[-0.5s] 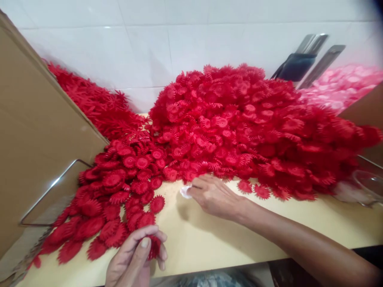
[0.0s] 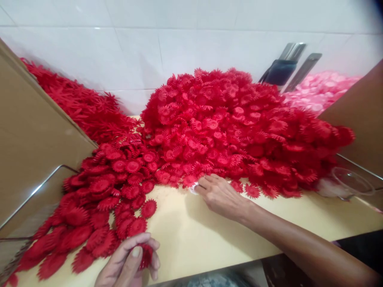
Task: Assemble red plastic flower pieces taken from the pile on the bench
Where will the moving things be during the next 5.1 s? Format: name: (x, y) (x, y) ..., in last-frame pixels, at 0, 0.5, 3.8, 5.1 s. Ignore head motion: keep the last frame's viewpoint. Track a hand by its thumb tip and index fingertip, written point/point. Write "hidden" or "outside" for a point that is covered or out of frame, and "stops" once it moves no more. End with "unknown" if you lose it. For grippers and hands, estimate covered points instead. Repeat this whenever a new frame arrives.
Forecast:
red plastic flower piece: hidden (148, 255) (179, 227) (182, 193)
white wiping cloth: (195, 189) (209, 188) hidden hidden
right hand: (201, 190)/(197, 192) (212, 189)/(210, 193) unknown

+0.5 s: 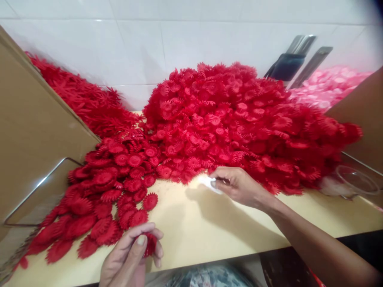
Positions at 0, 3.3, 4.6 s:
red plastic flower piece: (149, 244) (179, 219) (183, 186)
left hand: (148, 236)/(150, 229) (180, 212)/(185, 210) (175, 166)/(171, 158)

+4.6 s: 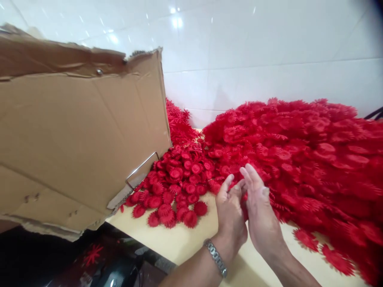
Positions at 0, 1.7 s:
left hand: (239, 183)/(231, 174) (226, 176)/(244, 168)
right hand: (257, 189)/(247, 167) (247, 172)/(228, 162)

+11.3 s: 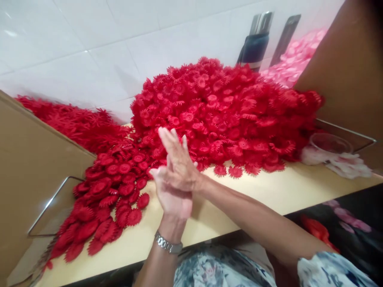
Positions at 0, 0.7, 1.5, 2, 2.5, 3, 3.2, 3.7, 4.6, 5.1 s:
red plastic flower piece: hidden (179, 195) (179, 199) (180, 203) (181, 200) (181, 204) (184, 207) (196, 199) (194, 203) (190, 205)
right hand: (149, 176)/(158, 133) (183, 195)/(179, 191) (198, 182)/(193, 186) (202, 185)/(197, 187) (197, 192)/(194, 197) (201, 192)/(197, 196) (198, 191)/(194, 196) (193, 199)/(196, 203) (201, 187)/(200, 196) (210, 143)/(206, 142)

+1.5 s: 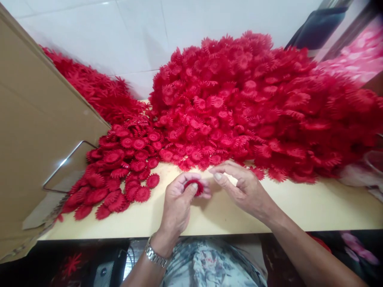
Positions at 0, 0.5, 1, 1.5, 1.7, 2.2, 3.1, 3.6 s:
red plastic flower piece: (194, 187) (194, 192) (196, 189) (194, 193) (198, 197) (211, 191) (207, 195) (203, 195)
left hand: (201, 183)/(200, 179) (202, 184)/(200, 185) (205, 190)/(202, 179) (202, 185)/(200, 189) (203, 182)/(203, 191) (206, 183)/(215, 192) (206, 192)/(211, 192) (209, 190)/(209, 187)
right hand: (217, 174)/(210, 177) (221, 178)/(214, 179) (216, 185)/(210, 189) (219, 185)/(212, 188) (217, 184)/(210, 187) (208, 190)/(209, 194) (219, 180)/(216, 189) (239, 135)/(233, 132)

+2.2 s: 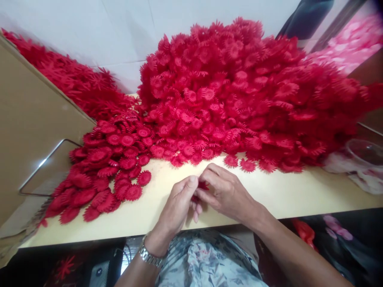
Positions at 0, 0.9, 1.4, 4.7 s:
red plastic flower piece: (202, 186) (199, 189) (195, 191) hidden
left hand: (197, 178)/(206, 187) (198, 187)/(204, 187) (200, 185)/(201, 181) unknown
right hand: (199, 185)/(201, 189) (210, 174)/(207, 183) (229, 127)/(224, 125) unknown

